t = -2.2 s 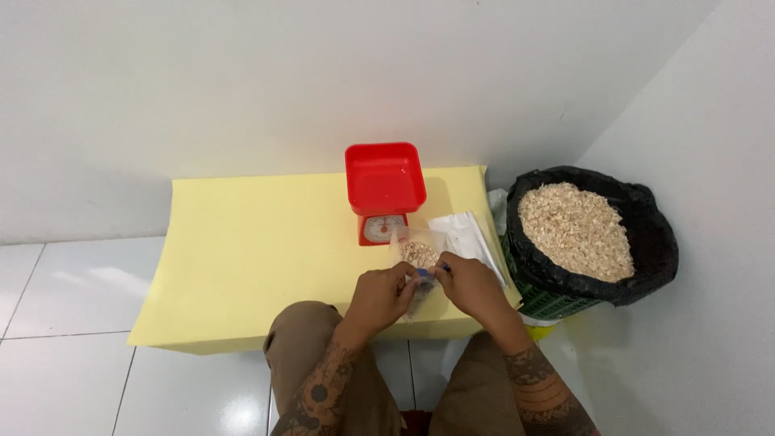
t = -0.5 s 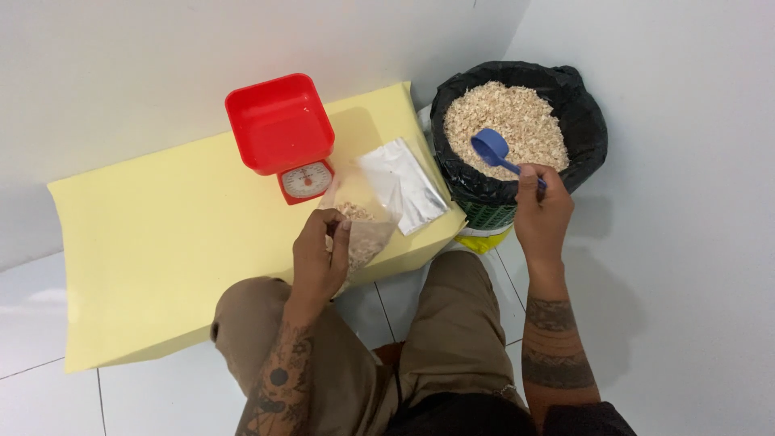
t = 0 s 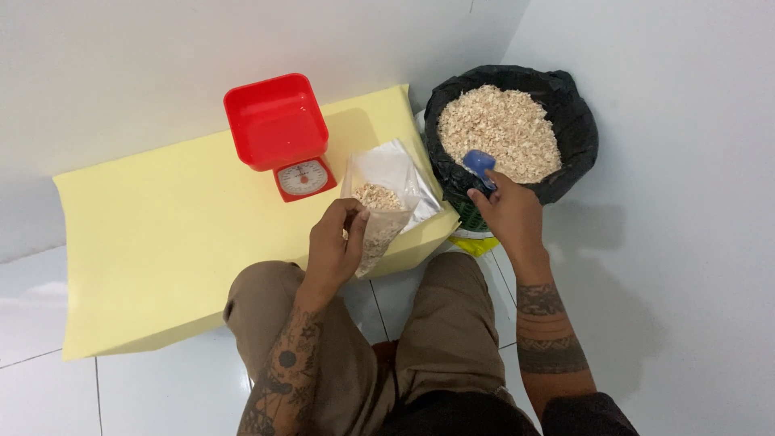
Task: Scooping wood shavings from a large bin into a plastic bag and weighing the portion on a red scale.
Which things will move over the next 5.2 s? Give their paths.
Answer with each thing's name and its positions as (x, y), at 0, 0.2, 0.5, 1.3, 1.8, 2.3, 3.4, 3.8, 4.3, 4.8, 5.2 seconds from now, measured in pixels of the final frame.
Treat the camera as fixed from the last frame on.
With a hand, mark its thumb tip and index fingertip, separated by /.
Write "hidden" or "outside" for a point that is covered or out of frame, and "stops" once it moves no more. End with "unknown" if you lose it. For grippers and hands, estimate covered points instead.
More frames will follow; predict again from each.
clear plastic bag of wood shavings: (378, 218) (380, 231) (403, 243) (436, 253) (416, 256) (401, 166) (292, 85) (274, 90) (281, 103) (291, 98) (291, 98)
left hand: (363, 209)/(363, 209) (368, 213)/(369, 212) (388, 234)/(387, 231) (458, 305)/(461, 294) (450, 320)/(451, 299) (384, 257)/(338, 204) (280, 114)/(266, 95) (272, 112)/(264, 101) (269, 129)/(263, 105) (266, 144)/(249, 105) (263, 143)/(235, 109)
right hand: (476, 192)/(489, 173) (468, 224)/(498, 203) (415, 301)/(426, 267) (418, 296)/(424, 268) (398, 270)/(415, 230) (357, 215)/(397, 158) (343, 150)/(351, 105) (340, 162)/(342, 118) (343, 179)/(341, 138) (343, 181)/(348, 124) (346, 177)/(359, 120)

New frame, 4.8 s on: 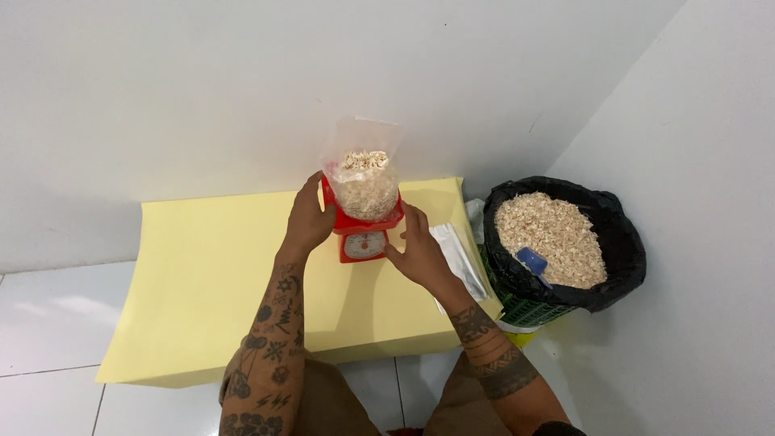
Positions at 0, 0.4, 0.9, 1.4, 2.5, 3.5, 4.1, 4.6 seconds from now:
clear plastic bag of wood shavings: (363, 177) (363, 177) (363, 177) (363, 177) (370, 173) (434, 284) (420, 289) (414, 288)
left hand: (331, 207)/(324, 173) (328, 205)/(312, 174) (326, 213)/(309, 182) (328, 197)/(319, 185) (342, 203)/(335, 175) (407, 266)/(400, 243) (393, 272)/(396, 247) (390, 271)/(394, 251)
right hand: (388, 250)/(402, 202) (391, 247)/(412, 201) (393, 240)/(415, 196) (386, 234)/(414, 190) (365, 224)/(382, 189) (417, 326)/(423, 310) (429, 333)/(458, 287) (437, 321)/(436, 312)

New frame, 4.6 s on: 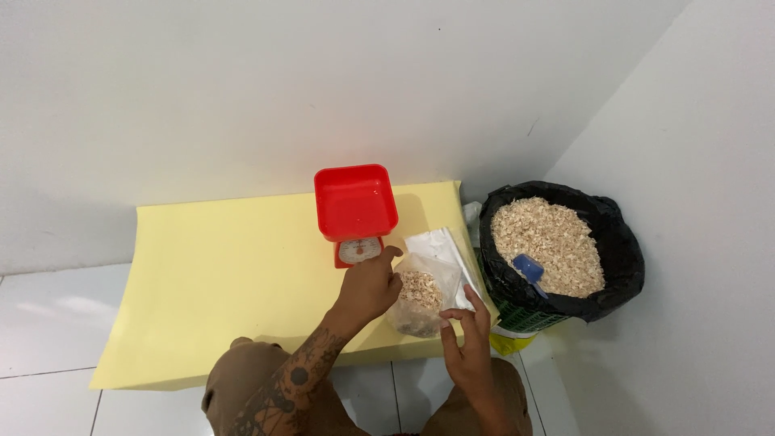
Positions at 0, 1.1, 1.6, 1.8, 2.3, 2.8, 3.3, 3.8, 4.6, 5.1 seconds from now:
clear plastic bag of wood shavings: (419, 297) (413, 291) (410, 285) (409, 289) (402, 284) (409, 283) (410, 281) (410, 286) (413, 280) (420, 276)
blue plastic scoop: (529, 270) (529, 270) (529, 270) (529, 270) (529, 270) (529, 270) (529, 270) (533, 265) (523, 252) (537, 239)
left hand: (393, 276)/(397, 255) (385, 272)/(385, 247) (382, 270)/(382, 246) (380, 268)/(379, 245) (380, 269)/(379, 242) (381, 269)/(379, 242) (383, 267)/(381, 242) (386, 271)/(387, 247) (390, 257)/(391, 246) (399, 257)/(400, 244)
right hand: (442, 326)/(440, 318) (443, 310)/(445, 300) (525, 384)/(518, 390) unknown

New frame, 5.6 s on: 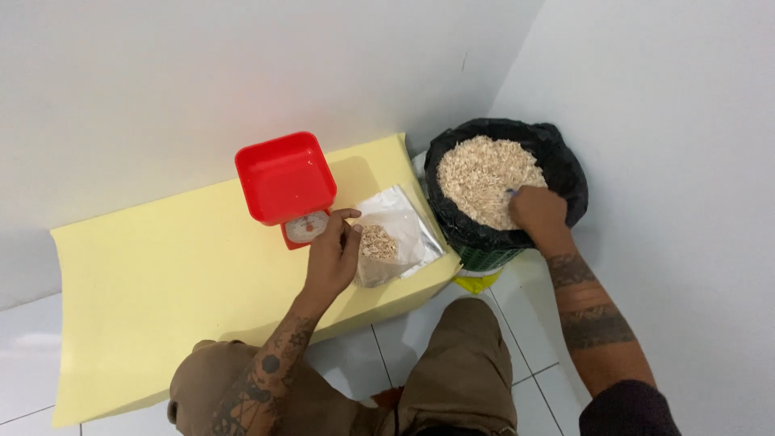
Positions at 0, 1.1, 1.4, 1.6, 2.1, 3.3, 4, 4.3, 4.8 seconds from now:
clear plastic bag of wood shavings: (384, 248) (389, 234) (404, 227) (419, 232) (420, 235) (418, 237) (408, 252) (389, 266) (373, 270)
blue plastic scoop: (510, 193) (488, 209) (504, 194) (510, 188) (515, 185) (517, 176) (424, 242) (387, 251) (362, 252)
left hand: (357, 231)/(358, 218) (355, 226)/(367, 215) (378, 211)/(388, 201) (392, 220)/(401, 210) (398, 222)/(406, 213) (393, 233)/(403, 221) (384, 246)/(384, 242) (367, 257)/(368, 252) (351, 261)/(355, 252)
right hand: (518, 202)/(523, 208) (511, 202)/(505, 207) (523, 200)/(519, 191) (526, 201)/(526, 185) (525, 201)/(523, 186) (525, 195)/(520, 181) (440, 248)/(431, 236) (406, 250)/(403, 240) (399, 249)/(394, 245)

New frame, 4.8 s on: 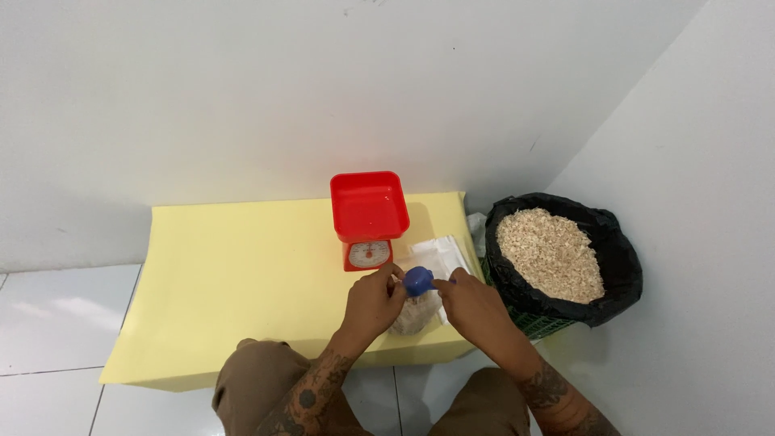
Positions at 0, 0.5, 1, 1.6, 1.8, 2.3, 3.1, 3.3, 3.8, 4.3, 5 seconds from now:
blue plastic scoop: (419, 282) (412, 290) (403, 292) (401, 290) (400, 291) (401, 285) (402, 293) (403, 301) (405, 295) (399, 288) (401, 301)
left hand: (397, 289)/(401, 282) (393, 285)/(381, 269) (389, 283)/(389, 279) (383, 280)/(386, 278) (382, 280)/(385, 278) (383, 282)/(384, 281) (386, 276)/(385, 276) (386, 276)/(386, 276) (388, 277)/(388, 276) (388, 277)/(390, 278) (391, 284)/(391, 276)
right hand: (442, 290)/(436, 285) (430, 311)/(427, 298) (415, 310)/(416, 305) (412, 296)/(421, 310) (411, 299)/(416, 307) (413, 295)/(412, 295) (413, 306)/(419, 303) (415, 304)/(421, 308) (417, 298)/(422, 301) (408, 295)/(409, 296) (408, 303)/(416, 311)

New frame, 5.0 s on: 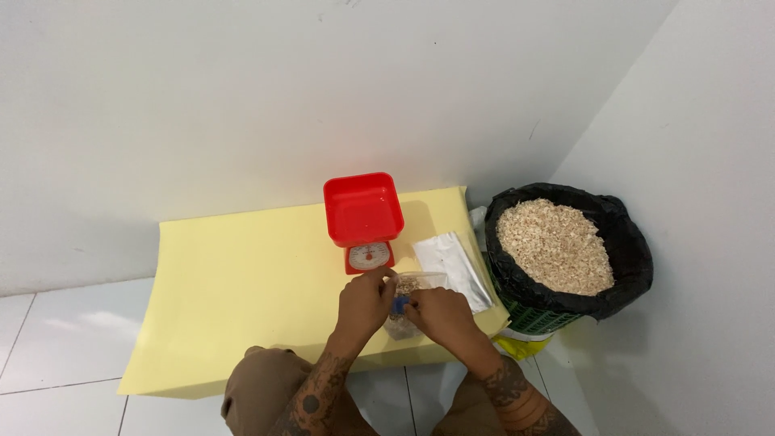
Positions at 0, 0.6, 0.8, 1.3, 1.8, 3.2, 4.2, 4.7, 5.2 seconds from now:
clear plastic bag of wood shavings: (408, 304) (410, 305) (407, 305) (409, 299) (405, 295) (404, 293) (404, 293) (405, 288) (407, 294)
blue plastic scoop: (402, 304) (400, 299) (399, 298) (411, 295) (400, 299) (406, 285) (409, 299) hidden hidden
left hand: (391, 287)/(390, 279) (389, 290)/(397, 285) (388, 289)/(395, 282) (385, 298)/(383, 278) (384, 293)/(384, 277) (384, 285)/(378, 267) (396, 300)/(377, 302) (392, 291)/(387, 303) (391, 288)/(387, 301)
right hand: (409, 306)/(418, 313) (404, 303)/(410, 306) (402, 305)/(408, 307) (419, 301)/(431, 306) (405, 303)/(414, 305) (421, 290)/(427, 292) (415, 297)/(420, 302) (405, 303)/(411, 312) (406, 295)/(411, 305)

